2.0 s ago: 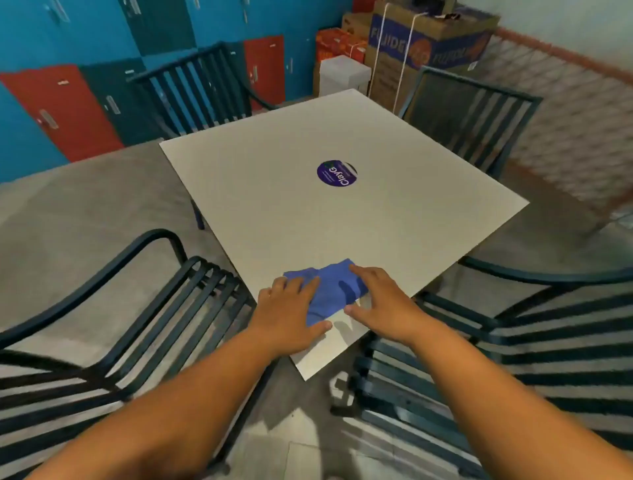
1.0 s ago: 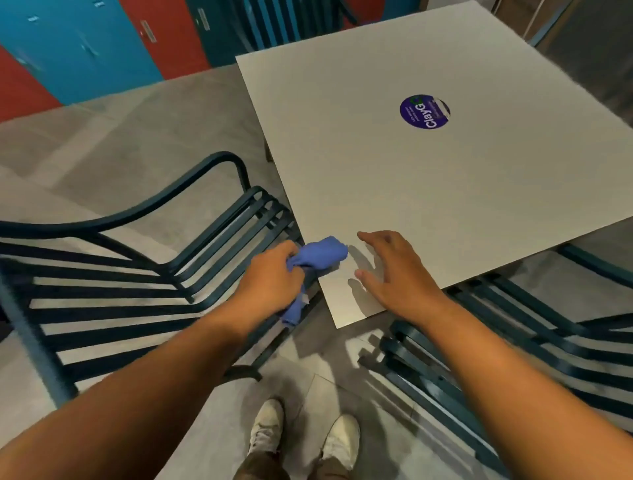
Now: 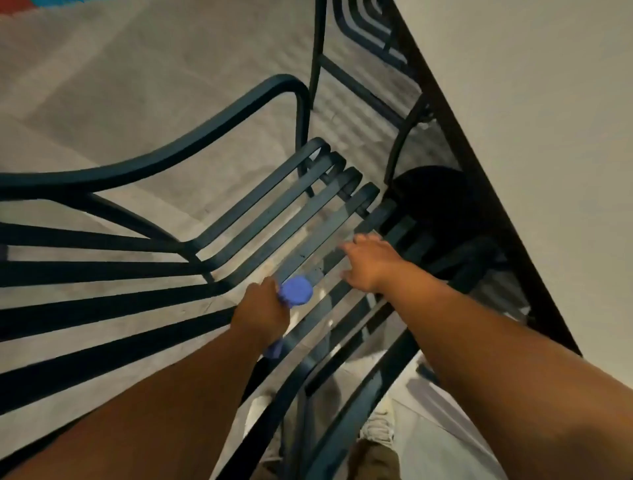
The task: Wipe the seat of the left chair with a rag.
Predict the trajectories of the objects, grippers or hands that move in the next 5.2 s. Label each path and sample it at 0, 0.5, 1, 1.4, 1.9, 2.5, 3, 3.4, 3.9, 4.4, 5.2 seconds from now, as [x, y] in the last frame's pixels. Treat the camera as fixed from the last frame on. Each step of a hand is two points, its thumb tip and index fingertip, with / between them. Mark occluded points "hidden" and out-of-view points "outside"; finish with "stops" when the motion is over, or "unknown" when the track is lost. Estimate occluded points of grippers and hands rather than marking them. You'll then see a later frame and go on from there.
blue rag: [293, 294] [323, 296] [351, 327] [380, 285] [334, 287] [319, 286] [261, 284] [306, 239] [305, 253] [249, 262] [294, 224]
left hand: [279, 303]/[275, 293] [327, 312]/[327, 306] [326, 354]/[343, 332] [359, 321]/[371, 295] [299, 272]/[300, 277] [304, 292]/[302, 279] [253, 290]/[239, 273] [304, 263]/[305, 251] [306, 251]/[299, 254] [245, 257]/[236, 255] [289, 225]/[287, 219]
right hand: [341, 271]/[341, 244] [347, 282]/[362, 267] [350, 268]/[365, 250] [351, 269]/[371, 261] [350, 270]/[366, 262] [345, 273]/[360, 266] [318, 261]/[328, 249] [316, 272]/[333, 262] [319, 241]/[324, 232] [302, 244]/[309, 235] [295, 217]/[311, 215]

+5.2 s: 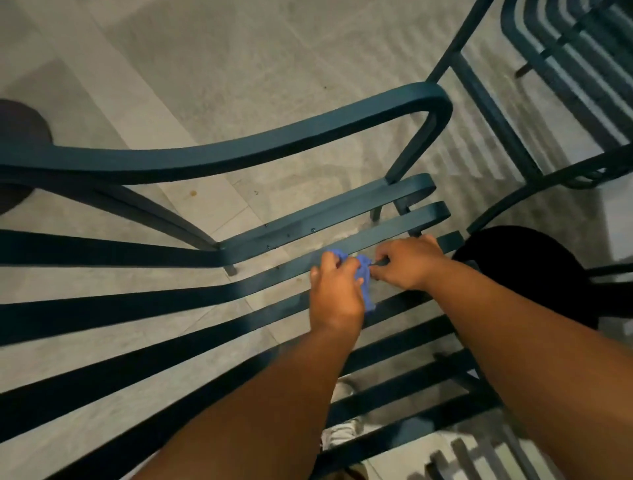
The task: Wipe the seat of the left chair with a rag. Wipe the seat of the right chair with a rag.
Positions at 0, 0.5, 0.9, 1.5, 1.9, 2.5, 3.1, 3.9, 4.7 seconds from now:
blue rag: [361, 277] [280, 267] [318, 254] [247, 237] [352, 207] [302, 210] [360, 266] [238, 349] hidden
left hand: [354, 277]/[354, 266] [268, 258]/[272, 256] [321, 256]/[318, 263] [250, 242]/[249, 231] [335, 225]/[346, 212] [299, 211]/[297, 211] [355, 283]/[358, 282] [203, 342]/[219, 337] unknown
right hand: [363, 265]/[386, 271] [360, 247]/[369, 233] [353, 232]/[373, 236] [352, 231]/[368, 232] [355, 230]/[367, 230] [355, 230]/[370, 231] [377, 237]/[372, 221] [350, 410]/[358, 353] unknown

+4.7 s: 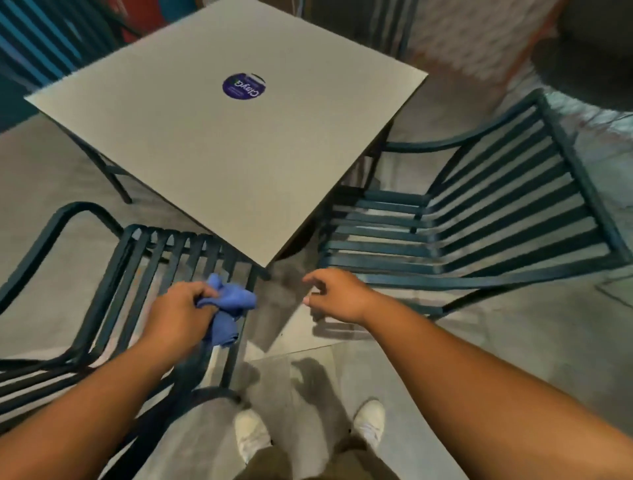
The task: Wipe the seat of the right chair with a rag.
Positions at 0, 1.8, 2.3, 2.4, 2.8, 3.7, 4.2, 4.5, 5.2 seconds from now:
blue rag: [226, 308] [413, 278] [415, 276] [416, 270] [352, 260] [358, 248] [413, 239] [347, 234] [392, 231]
left hand: [214, 301]/[223, 299] [408, 272]/[410, 274] [412, 274]/[414, 271] [409, 266]/[413, 267] [341, 272]/[346, 266] [351, 254]/[357, 252] [411, 250]/[414, 241] [339, 241]/[343, 236] [385, 231]/[391, 226]
right hand: [303, 299]/[303, 279] [415, 284]/[418, 288] [415, 284]/[418, 287] [414, 274]/[419, 276] [409, 264]/[417, 271] [408, 264]/[415, 271] [415, 247]/[418, 253] [412, 246]/[416, 248] [407, 236]/[411, 237]

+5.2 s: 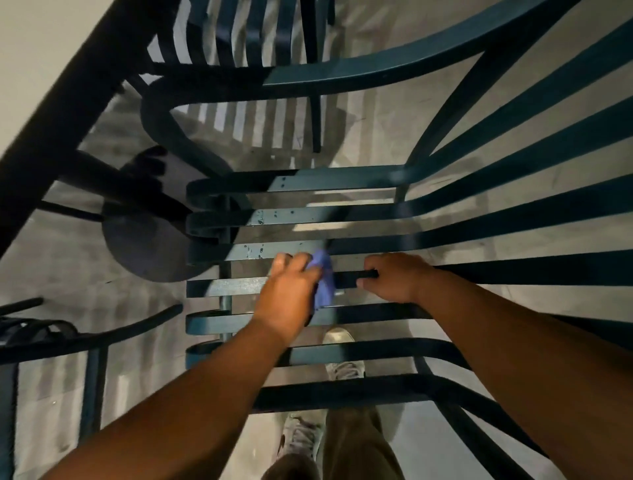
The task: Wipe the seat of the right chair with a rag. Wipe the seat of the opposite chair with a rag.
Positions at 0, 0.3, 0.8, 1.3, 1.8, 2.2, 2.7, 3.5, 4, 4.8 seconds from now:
blue rag: [322, 279] [208, 272] [305, 234] [250, 214] [273, 209] [298, 187] [234, 187] [202, 374] hidden hidden
left hand: [307, 282]/[320, 267] [202, 264]/[202, 263] [313, 246]/[300, 237] [272, 216]/[258, 218] [267, 209]/[262, 206] [290, 180]/[294, 177] [220, 173]/[232, 187] [179, 362]/[194, 358] unknown
right hand: [356, 280]/[366, 280] [349, 259]/[358, 262] [335, 241]/[357, 251] [351, 206]/[359, 201] [344, 207]/[361, 217] [343, 183]/[353, 174] [353, 183]/[353, 171] [397, 326]/[386, 297] unknown

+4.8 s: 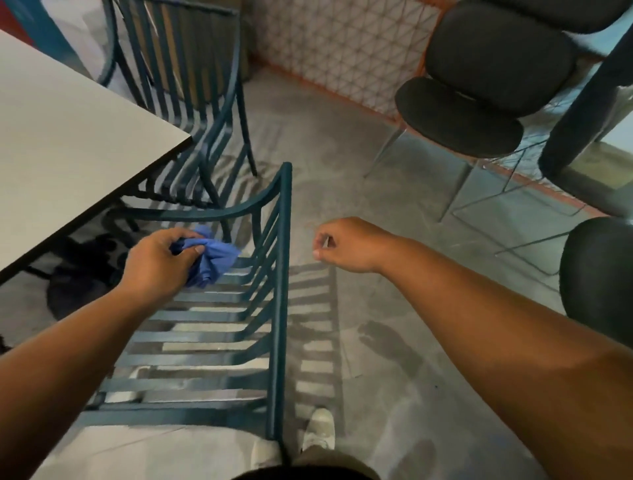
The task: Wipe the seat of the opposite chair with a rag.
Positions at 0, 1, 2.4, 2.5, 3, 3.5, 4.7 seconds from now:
blue rag: [207, 258] [261, 140] [196, 150] [200, 155] [215, 157] [204, 170] [199, 141]
left hand: [199, 245]/[204, 239] [253, 134]/[251, 129] [196, 152]/[193, 148] [199, 157]/[198, 155] [210, 157]/[209, 156] [202, 169]/[201, 171] [200, 146]/[200, 143]
right hand: [313, 252]/[315, 251] [342, 117]/[338, 118] [212, 130]/[212, 134] [217, 135]/[214, 140] [220, 143]/[220, 148] [221, 147]/[221, 150] [206, 144]/[210, 144]

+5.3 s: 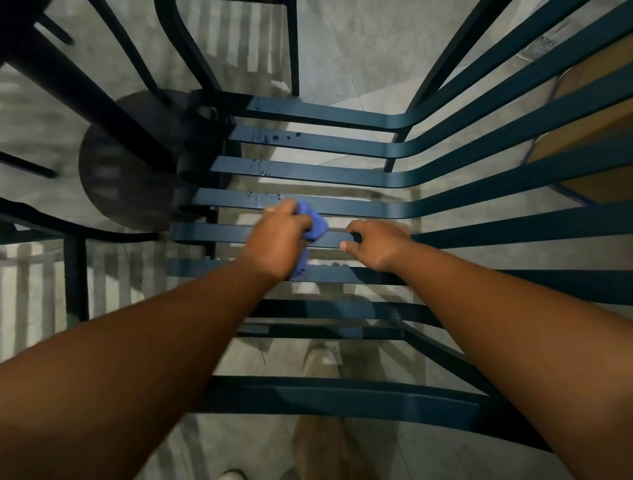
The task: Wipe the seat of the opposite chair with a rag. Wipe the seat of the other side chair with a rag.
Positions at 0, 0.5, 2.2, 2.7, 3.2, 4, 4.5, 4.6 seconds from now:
blue rag: [309, 228] [195, 192] [225, 124] [326, 125] [314, 103] [367, 43] hidden hidden
left hand: [309, 235]/[309, 237] [179, 194]/[181, 195] [212, 126]/[228, 131] [306, 122]/[312, 114] [307, 102]/[310, 98] [344, 33]/[376, 20] unknown
right hand: [339, 243]/[346, 237] [341, 211]/[348, 203] [354, 135]/[360, 138] [347, 142]/[353, 139] [344, 125]/[349, 103] [532, 106]/[503, 80] unknown

